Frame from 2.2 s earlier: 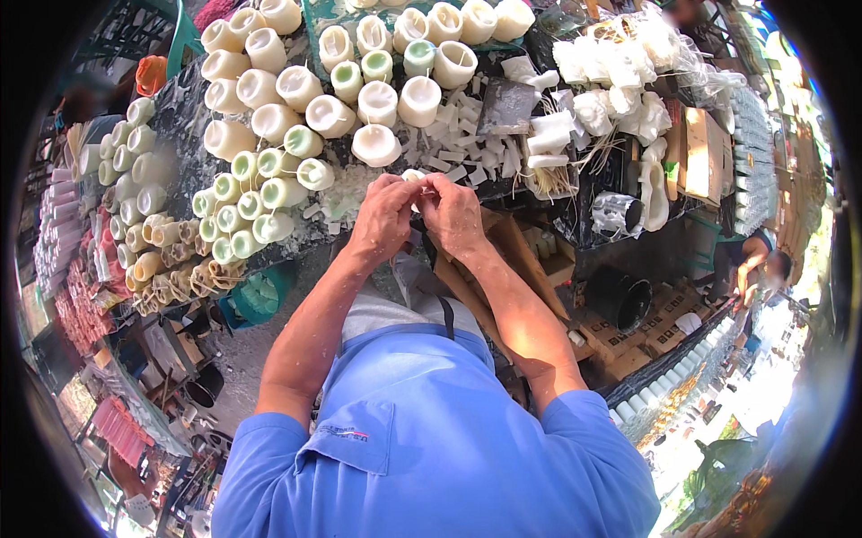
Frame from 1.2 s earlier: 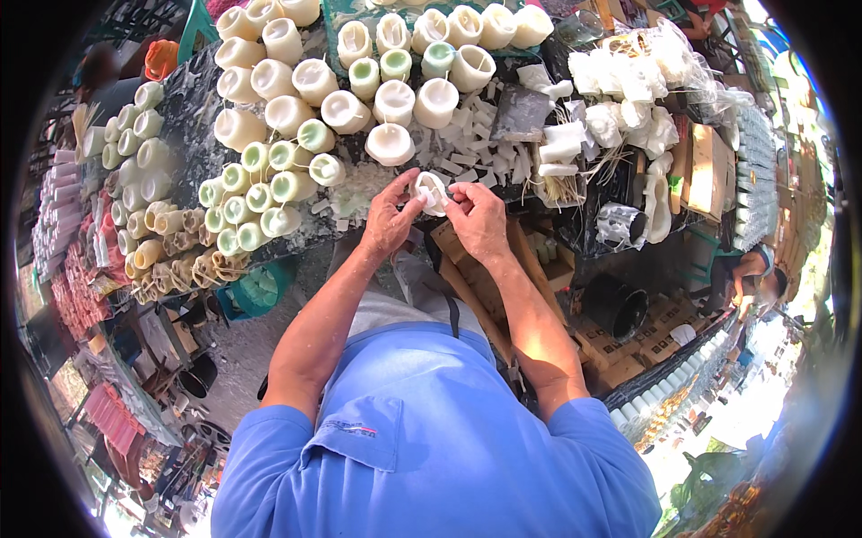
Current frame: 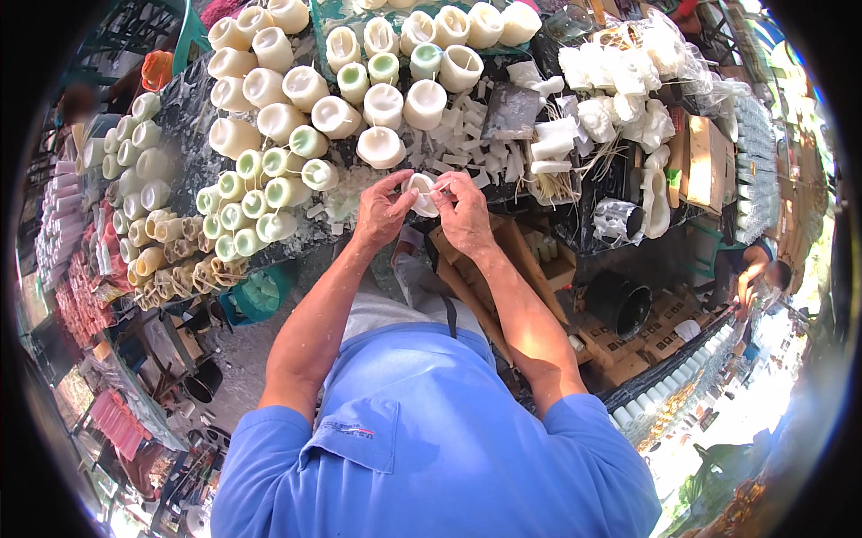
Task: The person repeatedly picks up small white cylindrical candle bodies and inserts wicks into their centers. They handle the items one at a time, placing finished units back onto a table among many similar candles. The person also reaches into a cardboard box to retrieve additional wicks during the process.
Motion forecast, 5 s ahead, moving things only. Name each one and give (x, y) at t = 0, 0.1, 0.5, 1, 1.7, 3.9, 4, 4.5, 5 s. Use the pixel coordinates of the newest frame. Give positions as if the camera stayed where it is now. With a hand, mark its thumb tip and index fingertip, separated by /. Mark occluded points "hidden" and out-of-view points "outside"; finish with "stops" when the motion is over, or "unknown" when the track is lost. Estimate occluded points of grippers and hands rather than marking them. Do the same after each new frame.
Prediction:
white oval candle mold: (423, 192) (424, 192) (423, 194) (420, 195) (424, 194) (341, 28) stops
left hand: (415, 191)/(411, 172) (417, 196)/(410, 174) (420, 197)/(411, 171) (405, 205)/(402, 170) (430, 221)/(408, 168) (338, 51)/(348, 15) (336, 49)/(347, 15) (345, 14)/(353, 25) (337, 25)/(344, 37)
right hand: (432, 191)/(436, 187) (433, 189)/(436, 187) (437, 188)/(437, 183) (440, 201)/(444, 187) (433, 212)/(436, 181) (359, 31)/(358, 36) (357, 25)/(352, 29) (341, 16)/(339, 23) (347, 20)/(340, 21)

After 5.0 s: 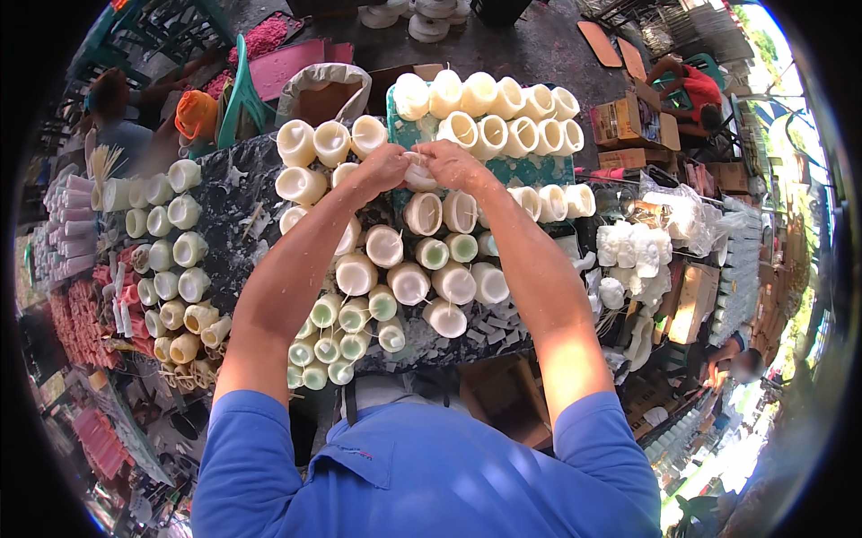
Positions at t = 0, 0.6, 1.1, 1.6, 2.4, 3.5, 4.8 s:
white oval candle mold: (457, 130) (457, 130) (456, 131) (490, 309) (474, 354) (467, 357) (467, 358)
left hand: (410, 156)/(413, 170) (403, 167)/(400, 172) (392, 170)/(387, 168) (475, 345)/(460, 255) (455, 363)/(468, 337) (463, 357)/(465, 352) (448, 357)/(453, 354)
right hand: (423, 158)/(412, 151) (418, 159)/(409, 153) (452, 147)/(462, 137) (497, 337)/(503, 322) (473, 356)/(481, 338) (477, 326)/(482, 310) (491, 350)/(501, 334)

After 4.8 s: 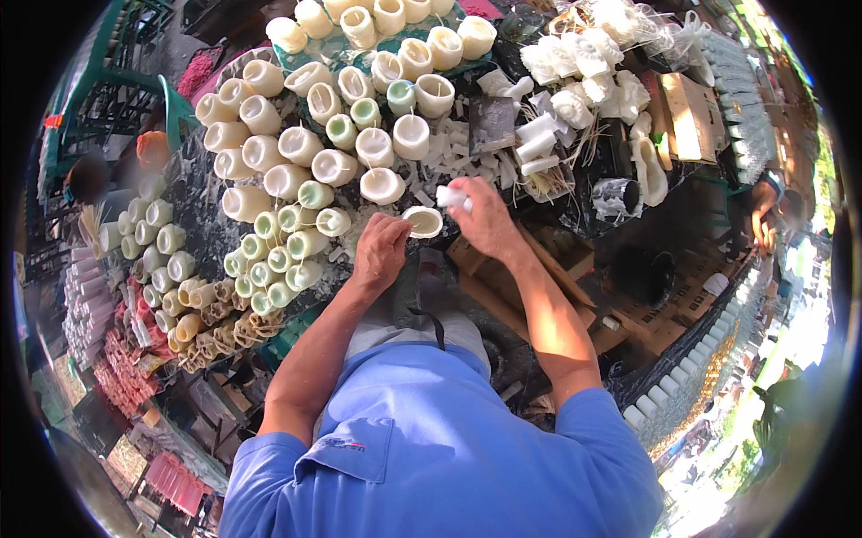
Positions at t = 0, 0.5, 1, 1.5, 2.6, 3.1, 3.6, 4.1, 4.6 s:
white wax chunk: (453, 198) (460, 196) (466, 194) (471, 193) hidden hidden hidden hidden hidden
left hand: (407, 232)/(410, 226) (413, 233)/(420, 227) (417, 213)/(420, 208) (413, 219)/(414, 213) (402, 220)/(404, 215) (406, 219)/(408, 214) (411, 220)/(409, 215) (410, 223)/(409, 217) (410, 241)/(410, 237)
right hand: (452, 209)/(455, 187) (439, 227)/(434, 210) (425, 235)/(428, 217) (466, 196)/(478, 193) (441, 189)/(459, 178) (462, 196)/(464, 187) (440, 199)/(447, 186) (426, 205)/(425, 183) (431, 220)/(430, 208)

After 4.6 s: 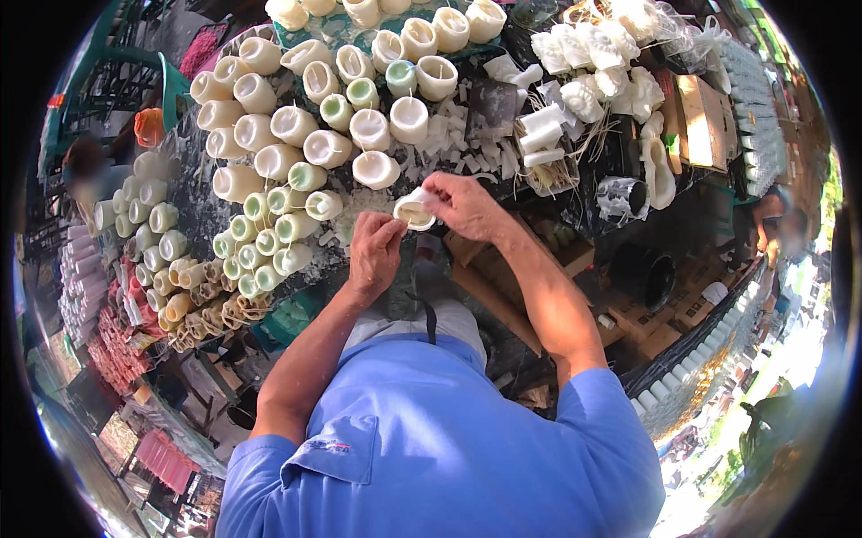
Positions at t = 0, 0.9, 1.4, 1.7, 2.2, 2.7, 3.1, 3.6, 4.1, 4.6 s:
short white wax strip: (424, 196) hidden hidden hidden hidden hidden hidden (415, 213) (434, 236) hidden
left hand: (402, 229)/(402, 224) (408, 202)/(411, 197) (403, 211)/(404, 205) (406, 215)/(407, 202) (403, 223)/(404, 211) (416, 217)/(411, 206) (408, 226)/(411, 216) (387, 237)/(400, 215) (410, 230)/(411, 212) (415, 196)/(425, 181)
right hand: (426, 208)/(425, 195) (423, 226)/(426, 219) (431, 215)/(426, 205) (430, 226)/(431, 216) (419, 218)/(415, 209) (429, 217)/(430, 211) (430, 225)/(432, 218) (421, 228)/(422, 204) (440, 245)/(442, 230) (418, 225)/(418, 216)

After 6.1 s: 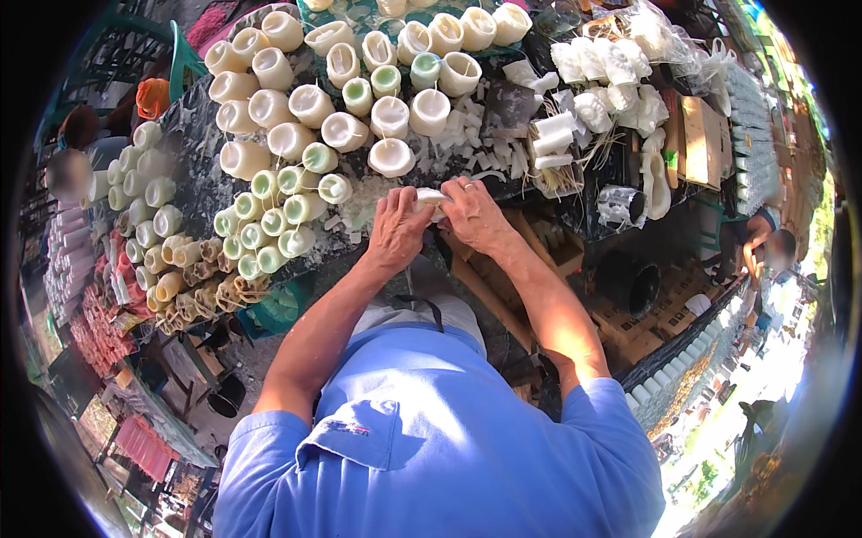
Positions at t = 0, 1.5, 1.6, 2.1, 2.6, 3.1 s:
long white wax strip: (432, 195) (456, 218) (438, 213) (432, 205) (441, 217) (437, 252)
left hand: (424, 227)/(426, 213) (397, 237)/(392, 222) (394, 231)/(389, 216) (413, 205)/(416, 192) (427, 224)/(431, 199) (431, 259)/(425, 259)
right hand: (443, 223)/(445, 204) (464, 232)/(471, 220) (446, 226)/(452, 213) (439, 213)/(445, 196) (450, 225)/(451, 214) (443, 250)/(439, 246)

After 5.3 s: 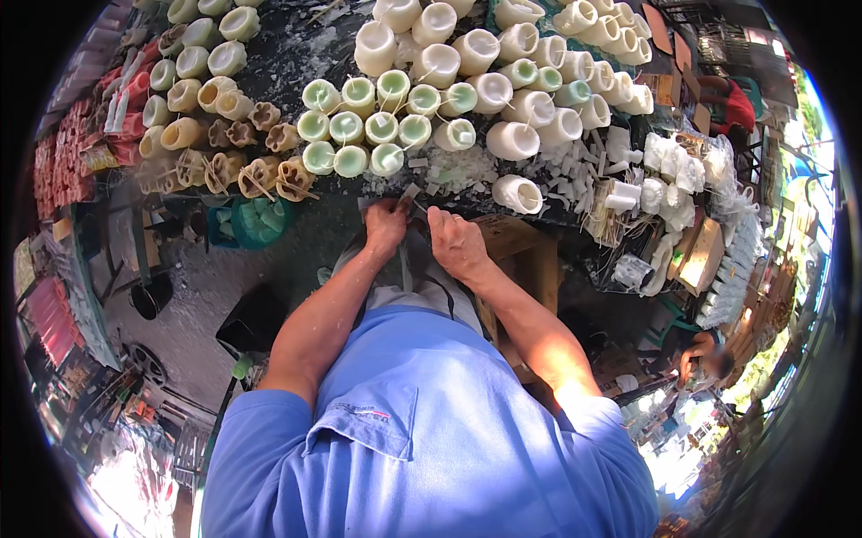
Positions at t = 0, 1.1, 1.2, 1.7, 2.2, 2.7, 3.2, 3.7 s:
long white wax strip: (408, 195) (454, 213) (457, 214) (516, 236) (535, 175) (515, 188) stops
gray metal scraper plate: (422, 210) (605, 184) (601, 178) stops
left hand: (407, 197)/(407, 207) (457, 216)/(462, 204) (461, 217)/(465, 205) (501, 251)/(527, 219) (490, 211)/(490, 169) (502, 203)/(505, 172) (500, 198)/(501, 173) (508, 181)/(500, 170)
right hand: (436, 223)/(436, 219) (600, 205)/(618, 204) (593, 212)/(612, 209) (505, 243)/(498, 236) (537, 185)/(536, 179) (528, 194)/(531, 191) (518, 192)/(523, 192) (524, 201)/(521, 191)

